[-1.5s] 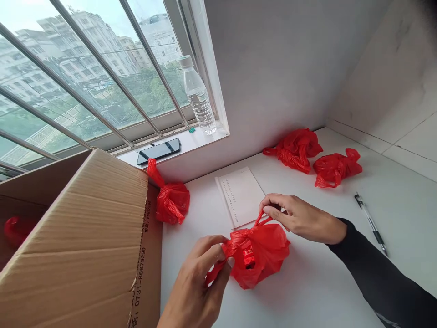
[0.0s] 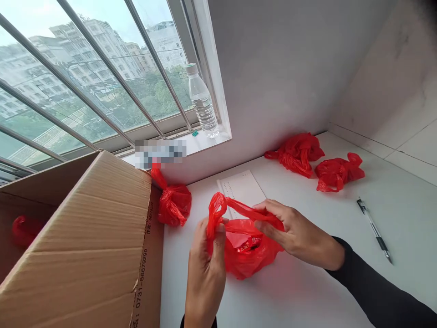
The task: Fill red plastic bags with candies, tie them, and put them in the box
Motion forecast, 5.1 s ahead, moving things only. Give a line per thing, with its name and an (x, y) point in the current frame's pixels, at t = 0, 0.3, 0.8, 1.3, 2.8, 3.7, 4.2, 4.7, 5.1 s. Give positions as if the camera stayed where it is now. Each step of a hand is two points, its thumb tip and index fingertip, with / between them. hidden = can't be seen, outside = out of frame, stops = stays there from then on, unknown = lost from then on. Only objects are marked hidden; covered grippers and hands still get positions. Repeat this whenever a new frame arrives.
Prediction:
red plastic bag of candies: (247, 248) (245, 244) (251, 255) (263, 258) (260, 256) (273, 315) (275, 324) outside outside
left hand: (223, 226)/(227, 222) (218, 224)/(223, 219) (251, 235)/(255, 224) (252, 239)/(268, 241) (244, 243)/(248, 238) (273, 325)/(257, 274) outside outside (204, 321)/outside
right hand: (256, 223)/(254, 217) (261, 217)/(259, 232) (251, 250)/(253, 257) (271, 231)/(269, 235) (258, 223)/(259, 228) (290, 278)/(278, 269) (338, 294)/(324, 293) outside/(321, 305) (331, 325)/outside

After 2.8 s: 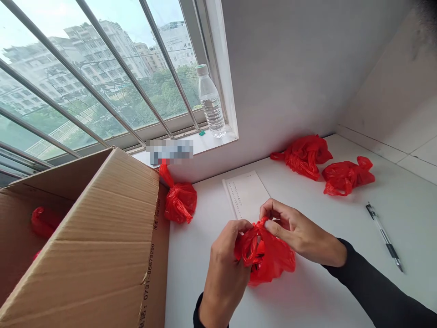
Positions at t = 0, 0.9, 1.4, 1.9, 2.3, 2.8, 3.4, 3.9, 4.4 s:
red plastic bag of candies: (266, 254) (279, 312) (281, 321) outside outside outside outside outside outside
left hand: (250, 241)/(254, 237) (279, 321)/(262, 272) (211, 327)/(222, 323) outside/(254, 325) (212, 314)/outside (283, 325)/(287, 312) (279, 316)/(293, 307) outside (273, 325)/(268, 315)
right hand: (264, 222)/(265, 227) (296, 277)/(284, 268) (346, 295)/(331, 294) outside/(328, 306) (338, 324)/outside outside (301, 323)/(293, 309) outside (295, 309)/(273, 302)

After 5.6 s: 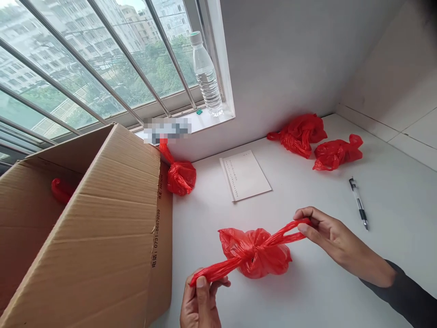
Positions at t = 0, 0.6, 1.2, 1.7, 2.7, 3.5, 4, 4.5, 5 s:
red plastic bag of candies: (255, 252) (240, 253) (224, 235) (198, 179) (193, 172) (189, 178) (188, 179) (193, 170) (197, 169)
right hand: (300, 225)/(296, 225) (271, 261)/(270, 267) (244, 213)/(237, 201) (256, 230)/(248, 211) (258, 230)/(249, 212) (176, 158)/(178, 154) (174, 155)/(177, 152) (244, 173)/(243, 169) (324, 164)/(328, 151)

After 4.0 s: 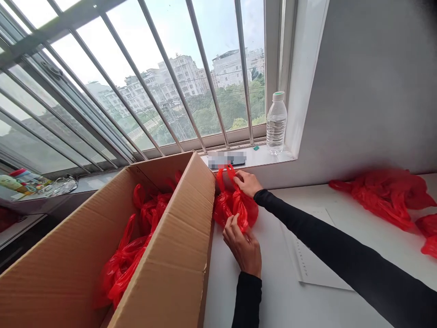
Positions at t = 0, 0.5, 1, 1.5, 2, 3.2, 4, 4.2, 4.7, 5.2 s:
red plastic bag of candies: (242, 208) (246, 198) (253, 199) stops
red plastic bag of candies: (429, 235) (429, 235) (429, 235) outside outside outside outside outside outside outside
left hand: (242, 226)/(239, 216) (256, 207)/(253, 193) (265, 241)/(250, 223) (321, 290)/(336, 279) outside outside/(326, 327) outside outside outside outside
right hand: (232, 180)/(233, 176) (315, 221)/(308, 215) outside outside/(434, 268) outside outside outside outside outside outside

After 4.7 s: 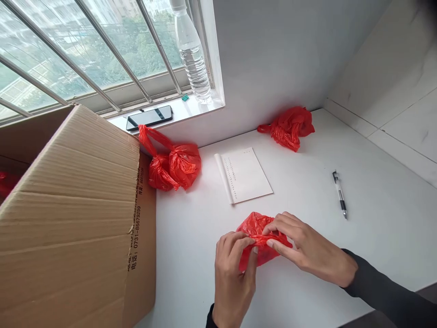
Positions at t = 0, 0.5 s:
left hand: (251, 250)/(255, 243) (235, 248)/(232, 236)

